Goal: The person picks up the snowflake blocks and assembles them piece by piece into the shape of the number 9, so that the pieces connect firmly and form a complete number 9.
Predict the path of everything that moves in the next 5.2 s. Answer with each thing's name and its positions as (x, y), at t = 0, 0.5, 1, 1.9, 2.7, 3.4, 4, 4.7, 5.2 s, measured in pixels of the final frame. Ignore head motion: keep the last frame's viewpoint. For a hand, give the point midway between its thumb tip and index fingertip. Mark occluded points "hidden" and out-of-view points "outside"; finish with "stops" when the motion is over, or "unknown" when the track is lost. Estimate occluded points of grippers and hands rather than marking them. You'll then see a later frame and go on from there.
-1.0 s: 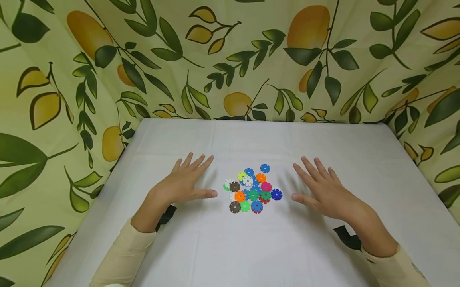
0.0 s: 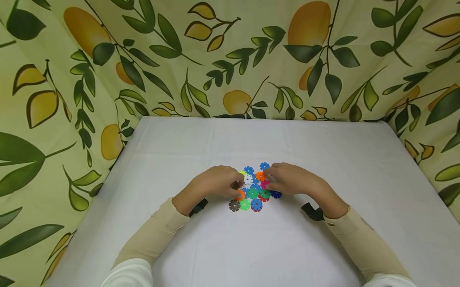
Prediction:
orange snowflake block: (241, 195) (241, 193) (240, 187) (239, 161) (240, 166) (239, 170) (235, 172) (226, 166) (227, 167)
orange snowflake block: (260, 175) (259, 176) (259, 178) (255, 160) (251, 165) (246, 171) (244, 171) (235, 164) (236, 166)
left hand: (242, 196) (243, 199) (241, 193) (243, 168) (245, 173) (241, 177) (245, 175) (238, 168) (239, 169)
right hand: (268, 185) (262, 179) (263, 181) (257, 159) (253, 166) (248, 172) (248, 169) (267, 190) (269, 193)

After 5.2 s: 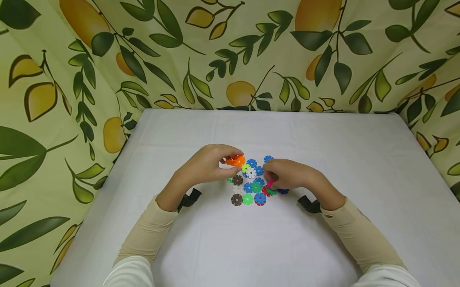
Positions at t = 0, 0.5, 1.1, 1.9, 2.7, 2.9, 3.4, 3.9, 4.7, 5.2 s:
orange snowflake block: (230, 162) (233, 164) (235, 170) (237, 169) (241, 173) (241, 174) (237, 168) (233, 175) (236, 167) (234, 170)
orange snowflake block: (239, 160) (243, 166) (246, 170) (248, 170) (249, 176) (248, 176) (247, 170) (241, 171) (243, 168) (244, 168)
pink snowflake block: (271, 183) (264, 176) (259, 170) (259, 168) (259, 174) (258, 173) (255, 170) (248, 167) (252, 163) (254, 164)
left hand: (243, 164) (246, 169) (249, 173) (251, 175) (251, 181) (251, 181) (249, 176) (244, 167) (249, 172) (250, 172)
right hand: (273, 188) (270, 183) (262, 177) (261, 177) (261, 181) (261, 181) (255, 176) (250, 165) (256, 169) (260, 169)

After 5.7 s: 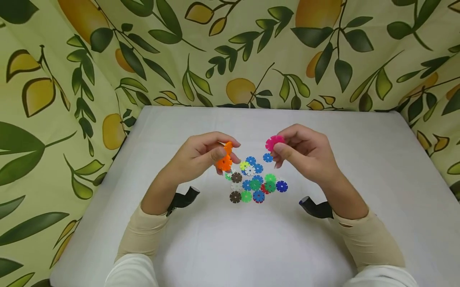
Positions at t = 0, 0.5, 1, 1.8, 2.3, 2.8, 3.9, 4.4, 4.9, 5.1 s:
orange snowflake block: (224, 163) (235, 163) (235, 164) (240, 160) (240, 158) (240, 157) (234, 166) (234, 167) (232, 166) (231, 161)
orange snowflake block: (229, 148) (247, 157) (248, 158) (245, 147) (248, 147) (249, 148) (243, 163) (242, 164) (240, 163) (240, 159)
pink snowflake block: (275, 144) (261, 152) (261, 154) (258, 153) (258, 152) (262, 146) (254, 160) (252, 161) (250, 160) (250, 157)
left hand: (237, 152) (250, 162) (250, 163) (246, 153) (246, 153) (245, 154) (241, 162) (240, 163) (237, 162) (237, 155)
right hand: (281, 143) (264, 152) (264, 153) (262, 152) (262, 151) (266, 145) (256, 162) (255, 163) (252, 161) (252, 157)

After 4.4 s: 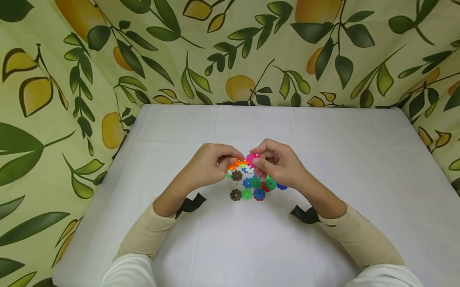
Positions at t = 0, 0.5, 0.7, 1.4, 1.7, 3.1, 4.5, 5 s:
orange snowflake block: (234, 166) (232, 165) (231, 159) (217, 153) (220, 155) (232, 174) (228, 180) (223, 174)
orange snowflake block: (242, 163) (240, 162) (240, 157) (225, 151) (227, 154) (236, 163) (236, 171) (231, 167)
pink snowflake block: (252, 159) (250, 158) (250, 155) (235, 151) (237, 153) (240, 154) (242, 165) (239, 161)
yellow snowflake block: (243, 165) (243, 165) (243, 165) (243, 165) hidden (260, 173) (251, 162) (248, 160)
right hand: (255, 161) (252, 159) (252, 156) (246, 161) (250, 172) (264, 177) (254, 166) (251, 168)

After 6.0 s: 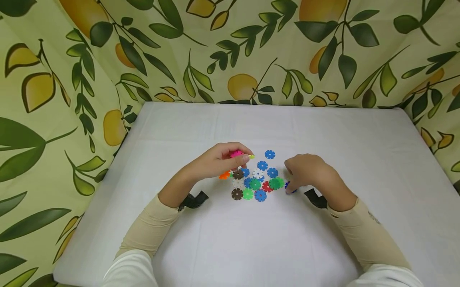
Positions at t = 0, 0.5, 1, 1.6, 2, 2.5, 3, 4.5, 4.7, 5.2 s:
orange snowflake block: (224, 175) (226, 174) (226, 159) (227, 157) (229, 160) (230, 160) (229, 162) (230, 175) (230, 175) (224, 175)
pink snowflake block: (236, 154) (237, 153) (235, 156) (236, 155) (239, 158) (238, 158) (236, 162) (228, 159) stops
yellow snowflake block: (250, 156) (249, 155) (246, 157) (246, 157) (249, 160) (248, 161) (246, 164) (233, 148) stops
dark blue snowflake block: (289, 187) (284, 175) (283, 174) (267, 159) (263, 162) (261, 162) (258, 163) (239, 139) (240, 140) (242, 144)
left hand: (252, 160) (251, 158) (251, 160) (252, 160) (254, 163) (254, 164) (253, 167) (241, 147) stops
right hand: (292, 187) (287, 180) (287, 178) (269, 167) (266, 167) (265, 168) (262, 171) (277, 187) (277, 186) (272, 187)

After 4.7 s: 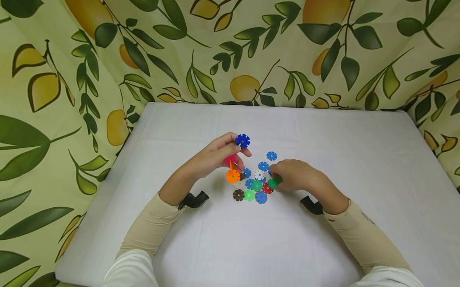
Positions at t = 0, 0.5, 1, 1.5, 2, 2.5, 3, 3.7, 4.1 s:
orange snowflake block: (232, 176) (226, 176) (231, 186) (236, 194) (251, 200) (248, 204) (237, 203) (227, 191) (220, 178)
orange snowflake block: (231, 167) (228, 167) (231, 177) (236, 184) (246, 190) (244, 193) (236, 192) (230, 183) hidden
pink snowflake block: (230, 160) (230, 161) (233, 168) (236, 174) (242, 180) (241, 183) (235, 181) (236, 178) (224, 156)
yellow snowflake block: (236, 150) (236, 152) (239, 159) (242, 167) (245, 170) (246, 173) (241, 172) (234, 161) (230, 154)
dark blue snowflake block: (243, 141) (245, 145) (247, 152) (250, 160) (250, 160) (251, 164) (250, 164) (246, 157) (238, 149)
dark green snowflake block: (275, 183) (272, 182) (270, 177) (264, 160) (263, 157) (261, 162) (257, 162) (259, 162) (249, 153)
left hand: (244, 148) (244, 148) (245, 153) (248, 161) (248, 163) (249, 166) (248, 164) (254, 164) (249, 156)
right hand: (279, 187) (274, 188) (275, 183) (266, 167) (265, 163) (265, 164) (261, 165) (258, 164) (259, 182)

